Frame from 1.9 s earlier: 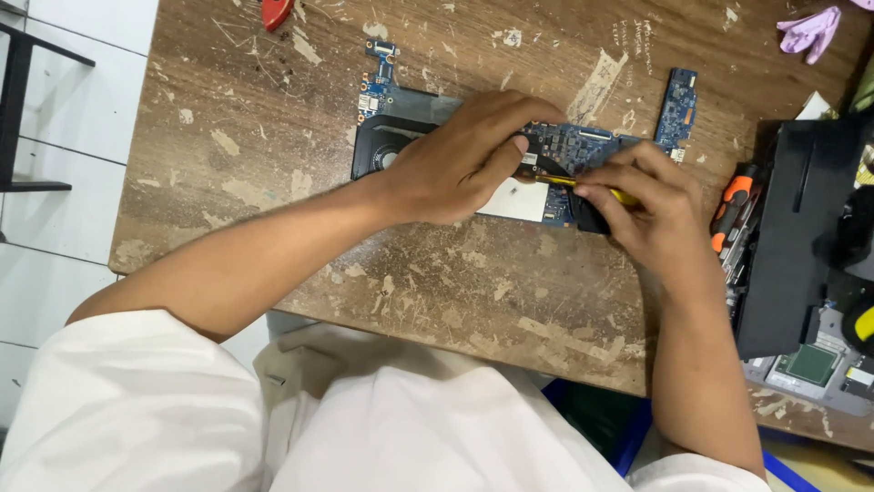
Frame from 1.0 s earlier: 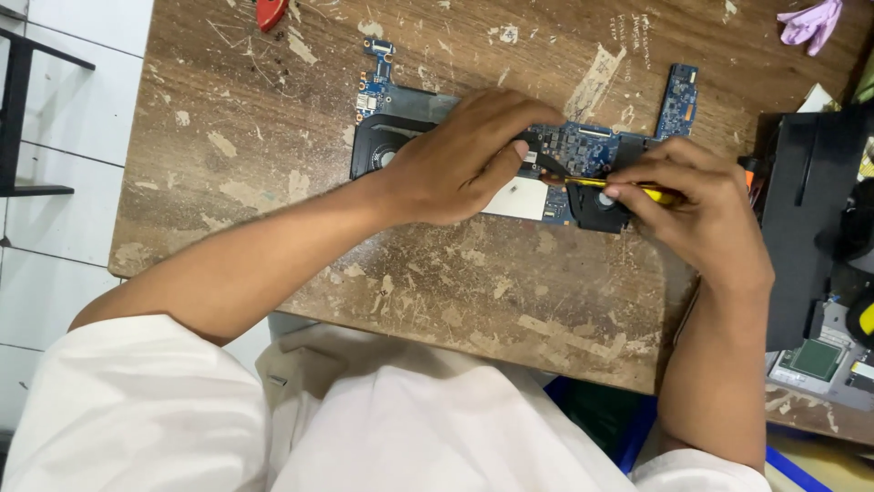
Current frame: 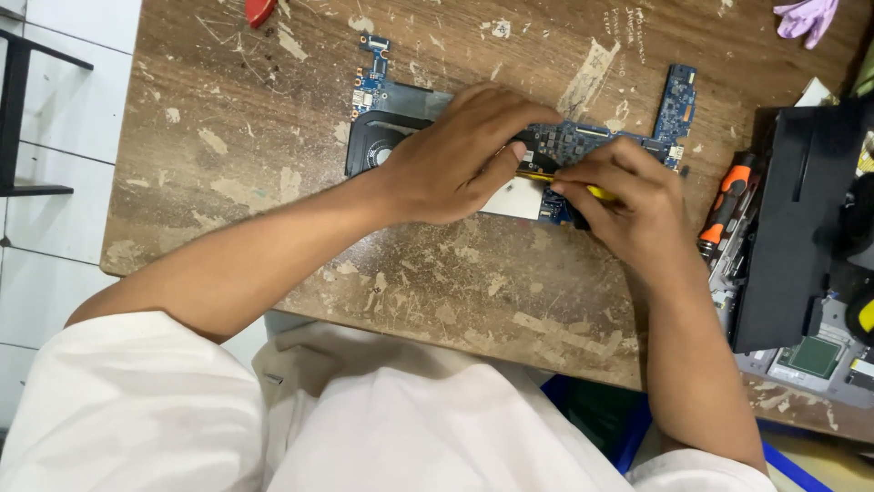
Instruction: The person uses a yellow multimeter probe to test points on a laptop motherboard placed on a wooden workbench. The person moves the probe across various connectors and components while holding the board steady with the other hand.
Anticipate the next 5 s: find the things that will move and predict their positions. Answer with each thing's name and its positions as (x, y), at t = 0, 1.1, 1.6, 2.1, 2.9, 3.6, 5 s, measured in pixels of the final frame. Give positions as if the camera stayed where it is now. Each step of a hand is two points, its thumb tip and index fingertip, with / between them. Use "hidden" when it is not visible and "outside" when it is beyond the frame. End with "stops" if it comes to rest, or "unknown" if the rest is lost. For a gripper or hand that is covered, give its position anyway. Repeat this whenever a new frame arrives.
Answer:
small yellow-handled brush (probe-like tool): (565, 183) (620, 186) (604, 204) (615, 188) (586, 192) (546, 137) (548, 147)
left hand: (523, 145)/(560, 127) (527, 172)/(559, 142) (530, 181)/(540, 176) (525, 184)/(518, 178) (505, 144)/(532, 138) (485, 90)/(524, 78) (492, 78)/(511, 91)
right hand: (556, 187)/(557, 173) (611, 194)/(611, 185) (585, 209)/(605, 199) (603, 190)/(628, 187) (580, 197)/(583, 187) (540, 135)/(569, 139) (539, 143)/(554, 144)

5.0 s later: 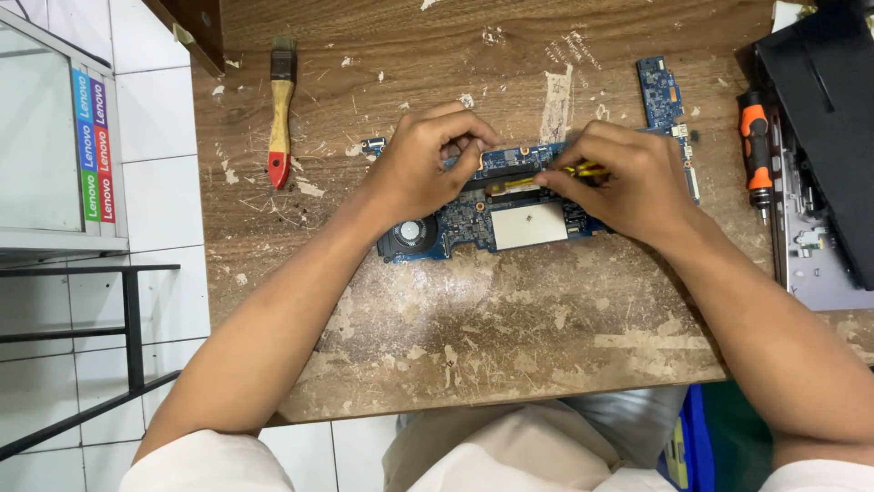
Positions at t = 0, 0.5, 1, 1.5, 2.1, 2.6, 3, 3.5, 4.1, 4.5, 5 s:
small yellow-handled brush (probe-like tool): (549, 176) (564, 164) (572, 161) (585, 158) (579, 148) (575, 156) (575, 150) (556, 156) (549, 153) (551, 159) (553, 159)
left hand: (474, 145)/(494, 147) (486, 177)/(503, 161) (466, 174)/(501, 161) (473, 178)/(505, 163) (465, 164)/(486, 167) (465, 157)/(484, 166) (468, 159)/(484, 170) (462, 153)/(489, 147) stops
right hand: (540, 177)/(553, 172) (557, 159)/(576, 159) (562, 159)/(585, 156) (575, 164)/(605, 162) (567, 144)/(574, 139) (570, 158)/(573, 150) (569, 153)/(573, 143) (559, 162)/(554, 152) (554, 156)/(554, 151) (555, 162)/(552, 159) (556, 162)/(555, 159)

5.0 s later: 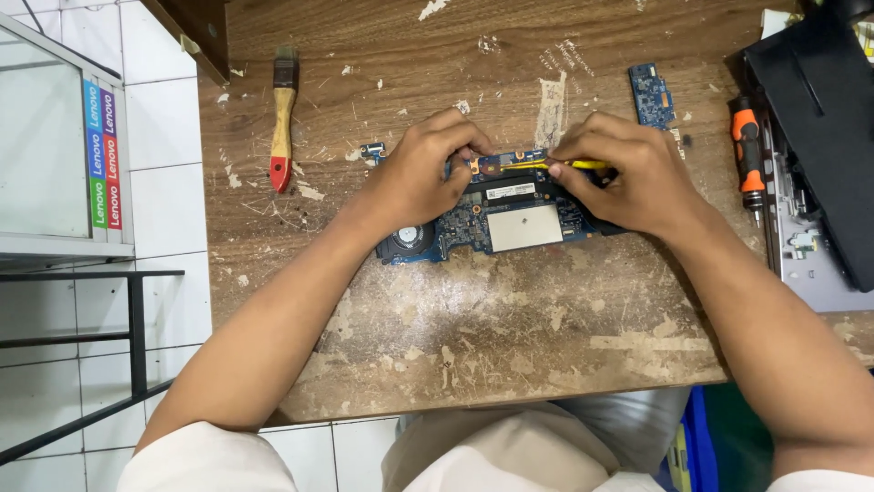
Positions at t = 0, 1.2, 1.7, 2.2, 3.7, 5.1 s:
small yellow-handled brush (probe-like tool): (546, 164) (574, 159) (591, 126) (570, 141) (559, 160) (620, 142)
right hand: (549, 166)/(548, 164) (581, 167)/(590, 165) (592, 135)/(598, 128) (572, 146)/(576, 139) (558, 163)/(569, 162) (616, 142)/(638, 143)

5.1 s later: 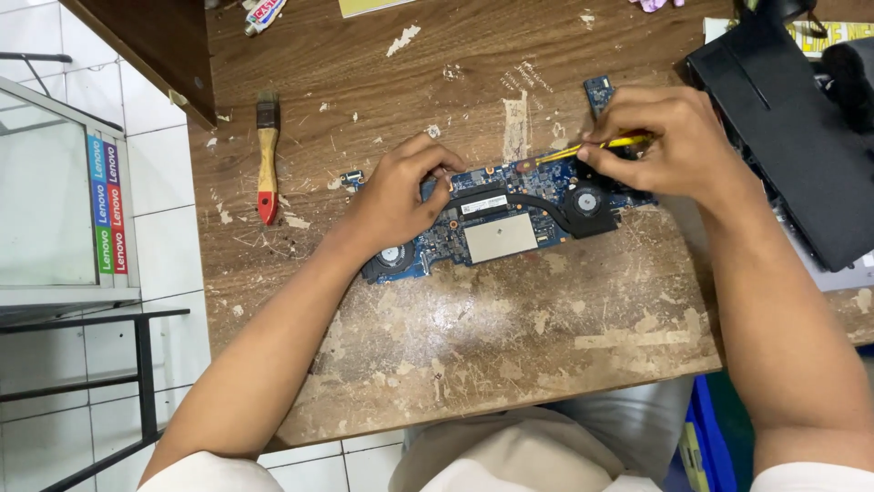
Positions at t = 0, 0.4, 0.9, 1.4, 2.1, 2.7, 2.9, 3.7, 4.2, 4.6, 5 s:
small yellow-handled brush (probe-like tool): (580, 150) (574, 151) (556, 161) (551, 161) (605, 178) (630, 162) (621, 172) (618, 165) (617, 188) (615, 179) (631, 182)
left hand: (447, 182)/(465, 172) (448, 183)/(464, 174) (474, 218)/(471, 180) stops
right hand: (577, 151)/(596, 150) (565, 147)/(606, 149) (550, 161)/(588, 156) (545, 163)/(586, 161) (597, 184)/(638, 173) (622, 170)/(678, 158) (610, 182)/(652, 169) (609, 170)/(657, 158) (608, 200)/(648, 182) (602, 192)/(643, 175) (623, 191)/(662, 176)

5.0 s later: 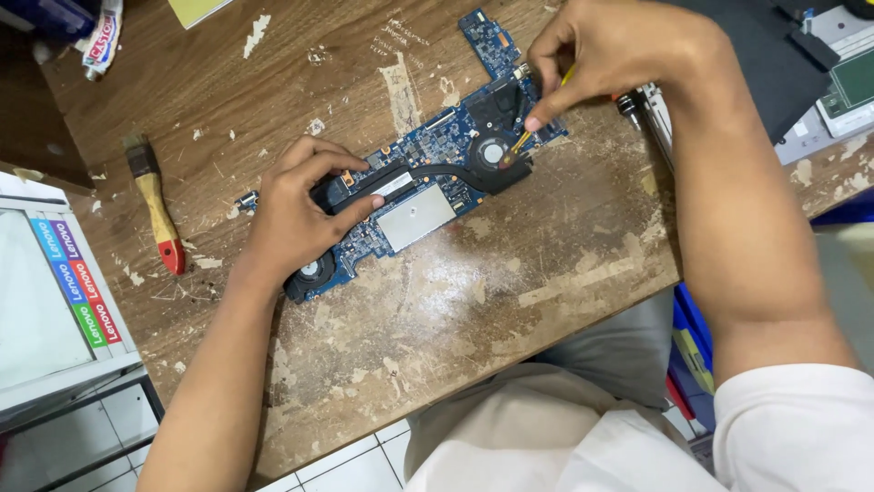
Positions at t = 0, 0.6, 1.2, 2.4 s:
small yellow-handled brush (probe-like tool): (538, 118) (541, 120) (511, 111) (517, 69)
right hand: (532, 130)/(566, 101) (543, 119)/(581, 97) (505, 118)/(543, 94) (514, 73)/(550, 55)

